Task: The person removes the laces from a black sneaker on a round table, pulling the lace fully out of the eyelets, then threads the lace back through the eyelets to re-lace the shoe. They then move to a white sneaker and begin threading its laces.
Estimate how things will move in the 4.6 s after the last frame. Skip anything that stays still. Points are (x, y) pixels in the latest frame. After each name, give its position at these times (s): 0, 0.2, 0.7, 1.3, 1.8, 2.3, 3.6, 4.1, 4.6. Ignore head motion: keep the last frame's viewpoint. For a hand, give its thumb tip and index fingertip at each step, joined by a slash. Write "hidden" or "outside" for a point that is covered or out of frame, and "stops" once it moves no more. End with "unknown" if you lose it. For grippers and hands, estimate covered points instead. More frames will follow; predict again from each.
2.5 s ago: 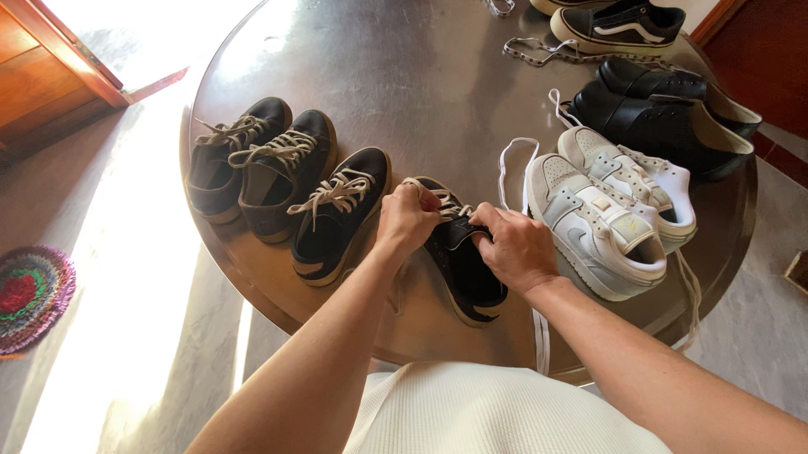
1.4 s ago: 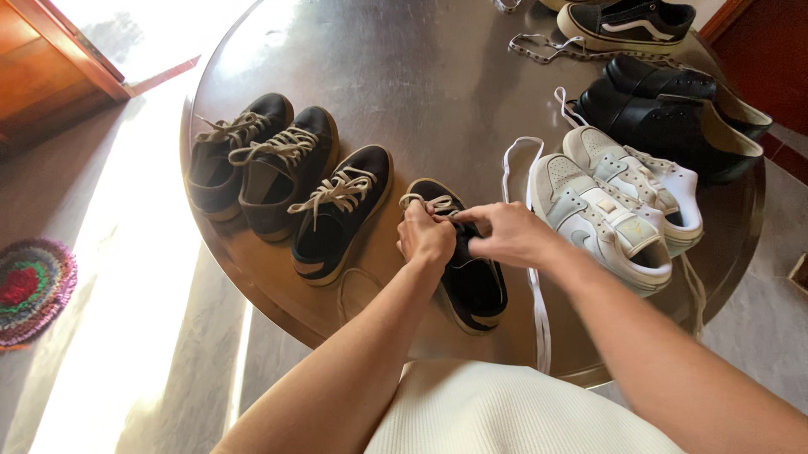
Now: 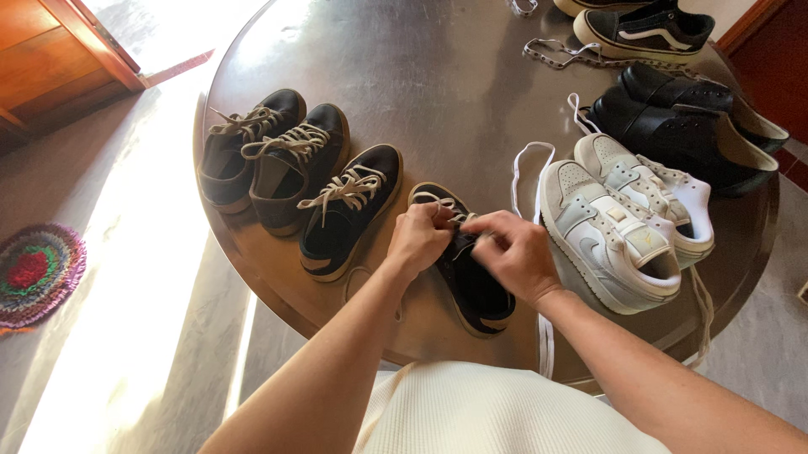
black sneaker with tan sole: (467, 265) (466, 262) (467, 265) (471, 269) (449, 249) (451, 245) (449, 241) (440, 237) (434, 238)
beige shoelace: (457, 216) (462, 218) (456, 216) (447, 209) (438, 217) (440, 214) (441, 213) (457, 213) (513, 210)
left hand: (448, 230)/(452, 212) (445, 229)/(452, 215) (446, 229)/(452, 218) (467, 234)/(454, 251) (462, 232)/(480, 253) (453, 255)/(469, 254) (428, 227)/(446, 231) (404, 219)/(430, 220) (398, 223)/(421, 218)
right hand: (479, 237)/(471, 225) (483, 221)/(483, 209) (477, 246)/(461, 230) (470, 246)/(467, 236) (474, 240)/(464, 228) (465, 236)/(464, 227) (463, 240)/(465, 237) (547, 198)/(534, 198) (770, 79)/(712, 81)

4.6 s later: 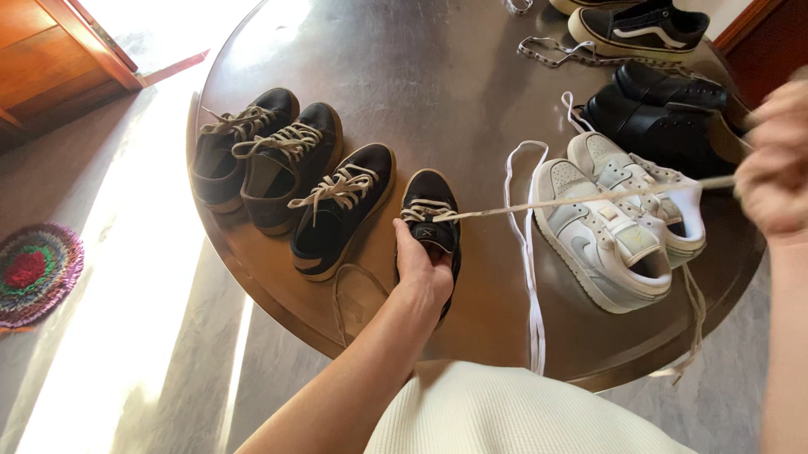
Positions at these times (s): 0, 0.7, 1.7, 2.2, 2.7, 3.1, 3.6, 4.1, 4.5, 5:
black sneaker with tan sole: (429, 237) (437, 240) (439, 248) (440, 249) (446, 237) (450, 235) (446, 229) (446, 229) (439, 236) (438, 235)
beige shoelace: (505, 209) (455, 225) (452, 223) (451, 224) (456, 219) (463, 227) (457, 222) (457, 221) (448, 219) (463, 226)
left hand: (393, 222)/(416, 217) (425, 237)/(431, 232) (416, 223)/(415, 221) (403, 231)/(389, 238) (434, 226)/(449, 217) (441, 233)/(453, 224) (451, 240)/(452, 227) (448, 242)/(453, 229) (430, 231)/(444, 219) (412, 217)/(437, 211)
right hand: (759, 77)/(701, 79) (468, 231)/(470, 222) (468, 247)/(485, 218) (466, 242)/(482, 233) (464, 248)/(473, 246) (484, 246)/(483, 240) (484, 233)/(487, 233) (485, 231)/(493, 233) (466, 244)/(482, 252) (500, 257)/(518, 273)

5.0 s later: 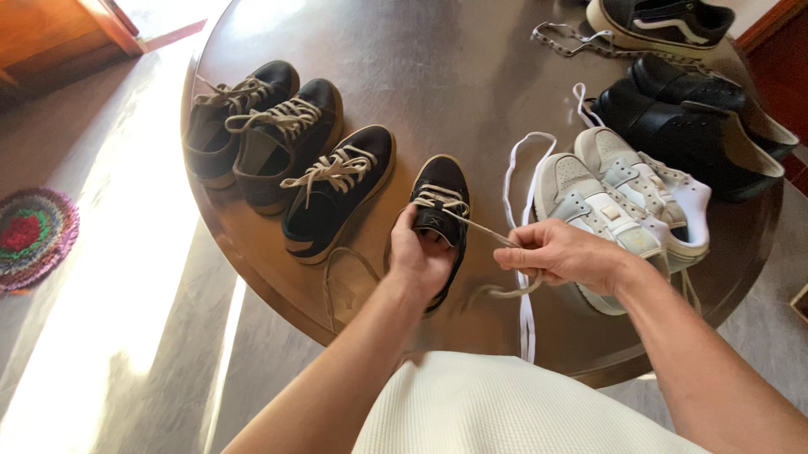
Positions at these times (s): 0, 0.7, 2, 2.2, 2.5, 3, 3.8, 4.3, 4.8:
beige shoelace: (461, 217) (460, 210) (451, 190) (456, 188) (483, 187) (493, 181) (471, 205) (472, 178) (493, 168)
left hand: (410, 204)/(436, 199) (372, 211)/(380, 198) (475, 135)/(485, 129) (501, 125)/(513, 115) (530, 147)/(537, 127) (483, 178)/(484, 191) (476, 163)/(478, 171) (562, 79)/(564, 89) (487, 170)/(487, 184)
right hand: (497, 251)/(514, 268) (527, 233)/(530, 227) (538, 203)/(537, 209) (519, 170)/(531, 173) (475, 180)/(475, 191) (519, 167)/(507, 161) (519, 163)/(504, 176) (482, 183)/(490, 175) (518, 145)/(497, 161)

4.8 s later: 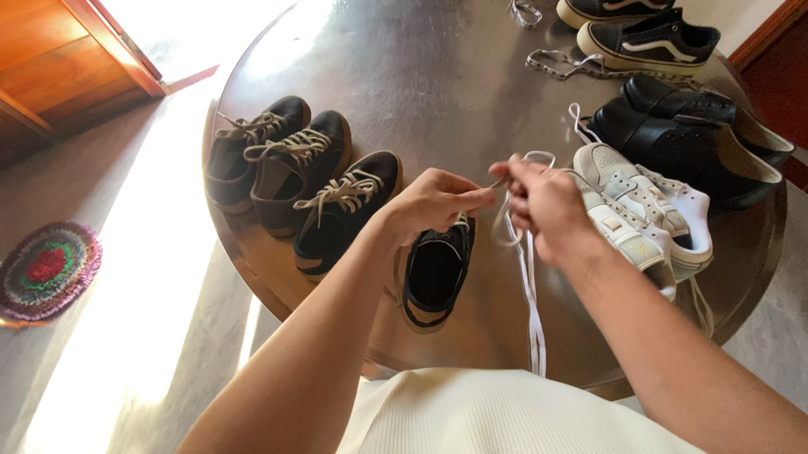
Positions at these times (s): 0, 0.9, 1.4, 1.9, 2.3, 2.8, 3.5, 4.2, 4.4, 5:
beige shoelace: (495, 185) (461, 228) (431, 192) (448, 223) (462, 223) (464, 223) (456, 237) (469, 242) (465, 239) (432, 223)
left hand: (489, 187)/(490, 201) (498, 152)/(504, 171) (421, 148)/(401, 137) (469, 194)/(460, 198) (453, 228)/(449, 225) (457, 231)/(453, 229) (539, 263)/(533, 270) (418, 241)/(412, 228) (416, 237)/(414, 227) (414, 237)/(415, 236)
right hand: (518, 162)/(498, 179) (517, 133)/(500, 146) (503, 140)/(485, 153) (491, 181)/(471, 199) (474, 243)/(466, 252) (480, 239)/(468, 247) (759, 159)/(748, 148) (517, 200)/(521, 206) (494, 220)/(500, 224) (439, 215)/(449, 201)

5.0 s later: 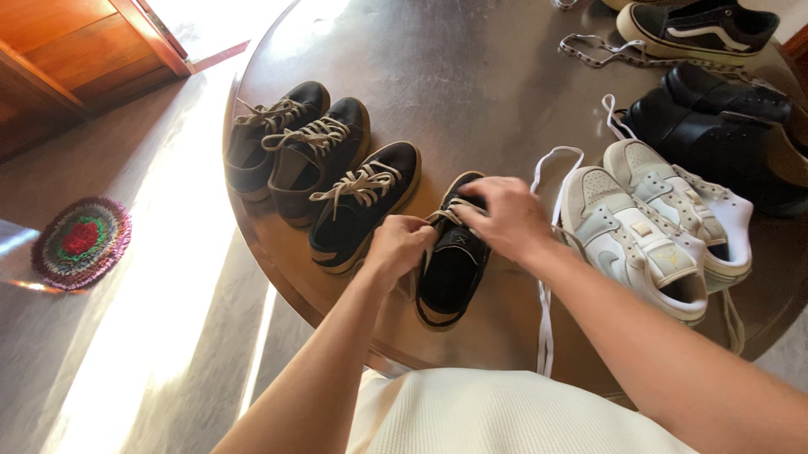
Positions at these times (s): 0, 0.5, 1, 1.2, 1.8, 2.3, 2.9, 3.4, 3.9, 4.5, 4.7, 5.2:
beige shoelace: (448, 217) (462, 207) (472, 210) (477, 211) (461, 210) (453, 206) (453, 206) (453, 206) (454, 206) (453, 206) (456, 207) (468, 213)
right hand: (456, 209)/(468, 194) (466, 127)/(463, 162) unknown

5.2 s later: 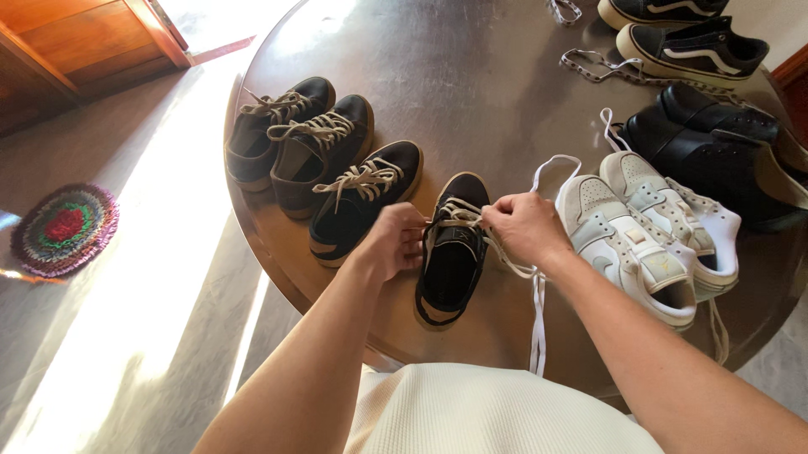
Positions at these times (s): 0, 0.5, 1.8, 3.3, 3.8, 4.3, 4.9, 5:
black sneaker with tan sole: (453, 248) (453, 249) (470, 258) (472, 258) (451, 263) (446, 247) (446, 254) (446, 255)
beige shoelace: (465, 217) (455, 219) (467, 227) (484, 231) (512, 203) (554, 242) (457, 220) (448, 222)
left hand: (420, 219)/(428, 226) (370, 194)/(382, 201) (429, 242)/(425, 242) (458, 249)/(438, 255) (488, 218)/(481, 193) (512, 298)/(503, 290) (415, 241)/(416, 233) (414, 241)/(416, 235)
right hand: (487, 212)/(488, 221) (455, 240)/(475, 195) (500, 269)/(511, 248) (521, 223)/(513, 239) (551, 140)/(522, 152) (709, 27)/(649, 43) (473, 185)/(470, 215) (460, 201)/(458, 225)

